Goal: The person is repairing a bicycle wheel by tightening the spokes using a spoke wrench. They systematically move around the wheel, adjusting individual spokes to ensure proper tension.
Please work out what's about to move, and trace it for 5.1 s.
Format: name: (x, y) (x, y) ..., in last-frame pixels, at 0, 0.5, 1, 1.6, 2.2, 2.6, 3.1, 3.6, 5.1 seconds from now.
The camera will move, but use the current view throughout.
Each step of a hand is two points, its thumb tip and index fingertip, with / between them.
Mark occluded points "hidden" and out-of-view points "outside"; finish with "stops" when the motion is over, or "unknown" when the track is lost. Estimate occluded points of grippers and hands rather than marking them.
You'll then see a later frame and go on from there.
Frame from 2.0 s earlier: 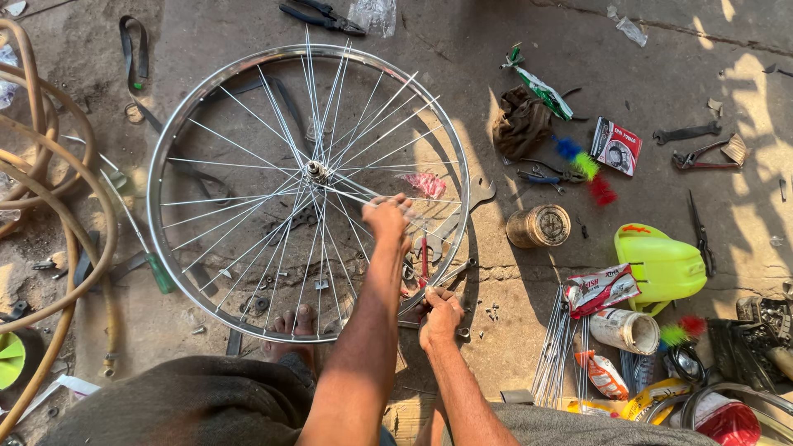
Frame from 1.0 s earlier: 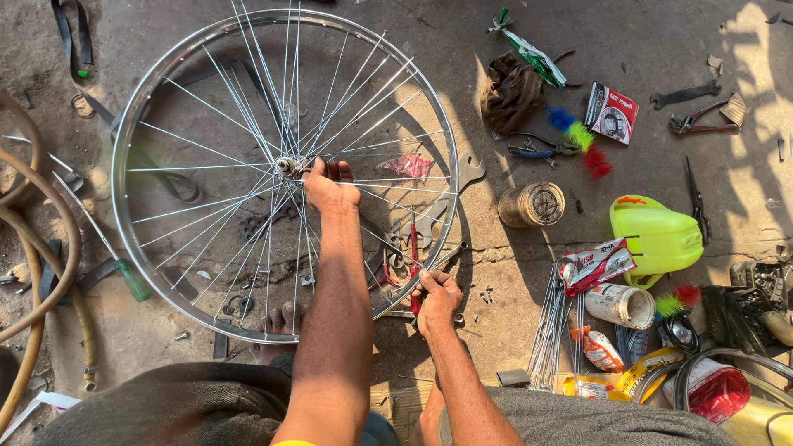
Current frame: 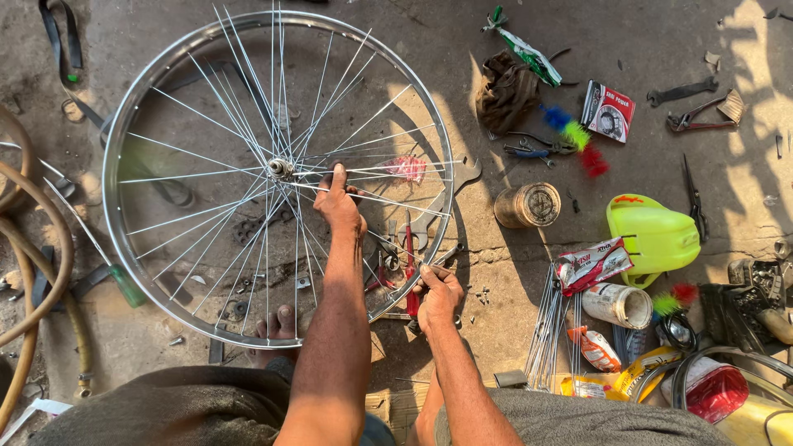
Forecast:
silver spoked bicycle wheel: (278, 176) (284, 179) (289, 178) (287, 183) (299, 179) (298, 176) (297, 171) (293, 170) (446, 315)
left hand: (339, 168)/(341, 166) (351, 168)/(353, 184) (356, 220)/(347, 213) (408, 265)/(409, 258) (422, 253)/(416, 253) (423, 249)/(417, 248) (422, 247)/(412, 245) (423, 247)/(412, 244) (568, 359)/(571, 345)
right hand: (424, 266)/(430, 267) (417, 277)/(424, 279) (430, 272)/(430, 270) (433, 264)/(435, 257) (431, 272)/(434, 267) (430, 272)/(432, 269) (430, 271)/(434, 265) (432, 269)/(437, 263) (587, 389)/(595, 371)

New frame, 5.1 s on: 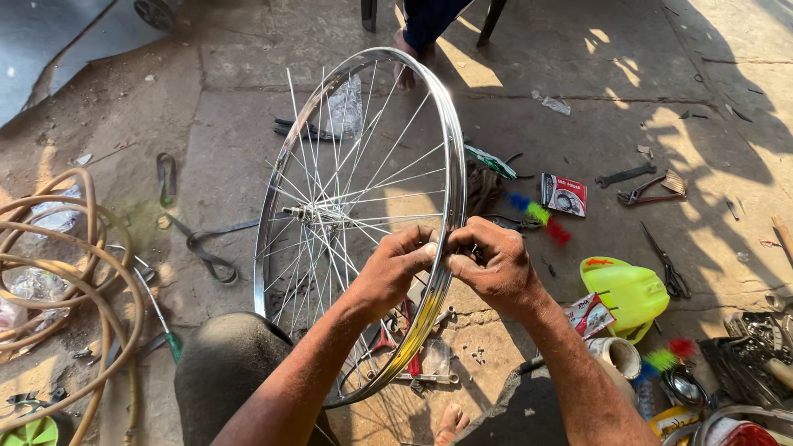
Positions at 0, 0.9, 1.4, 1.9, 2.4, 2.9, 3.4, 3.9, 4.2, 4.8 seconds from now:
silver spoked bicycle wheel: (353, 221) (342, 211) (343, 218) (339, 214) (357, 229) (348, 232) (332, 221) (333, 210) stops
left hand: (434, 246)/(444, 247) (433, 235)/(438, 256) (436, 244)/(439, 254) (431, 242)/(437, 255) (453, 280)/(449, 296) (429, 284)/(412, 262) (437, 243)/(447, 255) (433, 230)/(440, 250) (440, 233)/(441, 249) (432, 228)/(439, 247)
right hand: (446, 259)/(447, 246) (448, 247)/(444, 238) (454, 258)/(445, 242) (452, 247)/(451, 235) (485, 188)/(462, 205) (463, 196)/(447, 212) (448, 225)/(444, 237) (521, 225)/(512, 215) (493, 230)/(481, 221) (469, 237)/(463, 228)

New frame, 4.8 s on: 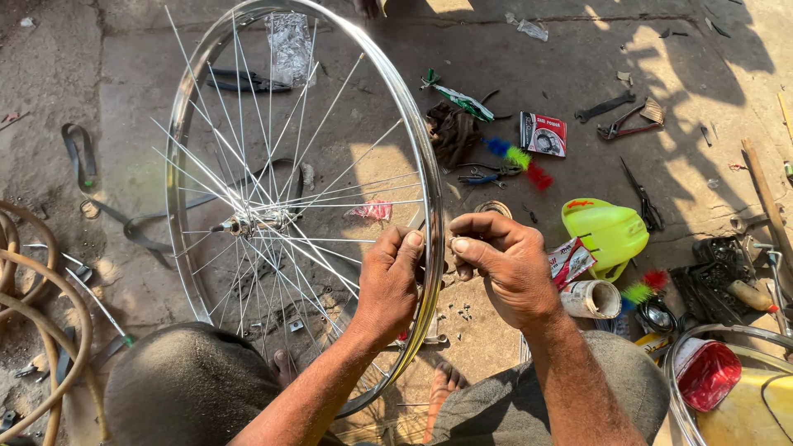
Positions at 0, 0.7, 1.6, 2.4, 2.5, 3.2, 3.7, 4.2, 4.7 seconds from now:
silver spoked bicycle wheel: (297, 217) (310, 211) (302, 225) (290, 228) (271, 224) (236, 238) (232, 242) stops
left hand: (417, 234)/(427, 252) (411, 232)/(419, 253) (420, 242)/(427, 262) (422, 236)/(423, 243) (408, 238)/(406, 242) (371, 268)/(366, 271) (366, 270)/(362, 277) (366, 283)/(362, 291) (356, 303)/(353, 307)
right hand: (463, 244)/(455, 230) (439, 252)/(436, 239) (438, 262)/(436, 249) (433, 241)/(431, 235) (418, 245)/(415, 240) (380, 275)/(377, 272) (383, 277)/(380, 274) (385, 275)/(379, 267) (362, 276)/(364, 264)

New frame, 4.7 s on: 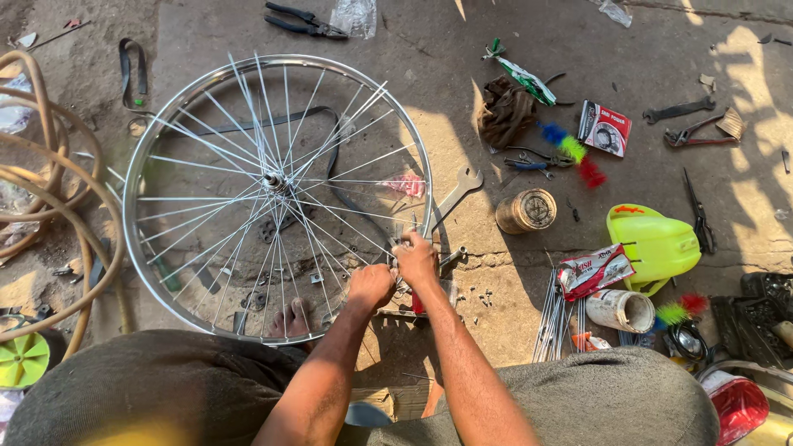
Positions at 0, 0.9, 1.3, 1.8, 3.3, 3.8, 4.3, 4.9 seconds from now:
silver spoked bicycle wheel: (278, 196) (269, 191) (266, 186) (262, 186) (262, 190) (269, 190) (273, 190) (260, 182)
left hand: (389, 279)/(384, 281) (276, 200)/(297, 202) (288, 201)/(300, 205) (286, 205)/(292, 207) (287, 194)/(303, 197) (344, 241)/(341, 248) (375, 274)/(375, 282) (380, 242)/(379, 252)
right hand: (401, 254)/(405, 242) (332, 185)/(339, 189) (298, 193)/(307, 184) (350, 205)/(367, 205) (370, 180)/(372, 179) (405, 200)/(401, 197) (421, 213)/(418, 205) (393, 268)/(393, 264)

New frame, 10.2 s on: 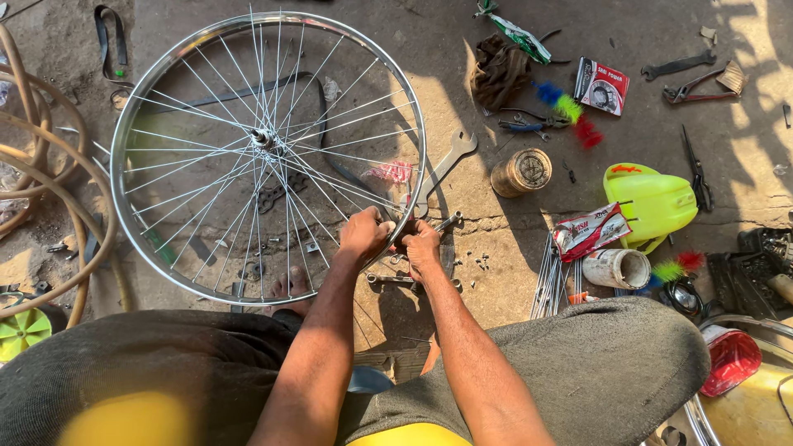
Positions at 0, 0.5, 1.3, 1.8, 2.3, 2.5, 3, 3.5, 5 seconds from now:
left hand: (387, 225)/(379, 224) (391, 229)/(387, 227) (387, 238)/(391, 241) (384, 241)/(379, 249) (385, 226)/(389, 225) (391, 222)/(392, 218) (393, 218)/(399, 218) (391, 220)/(395, 223) (396, 220)/(395, 226)
right hand: (399, 239)/(401, 228) (401, 240)/(401, 231) (424, 224)/(422, 216) (423, 225)/(423, 222) (415, 225)/(413, 225) (413, 227)/(413, 225) (411, 229)/(412, 223) stops

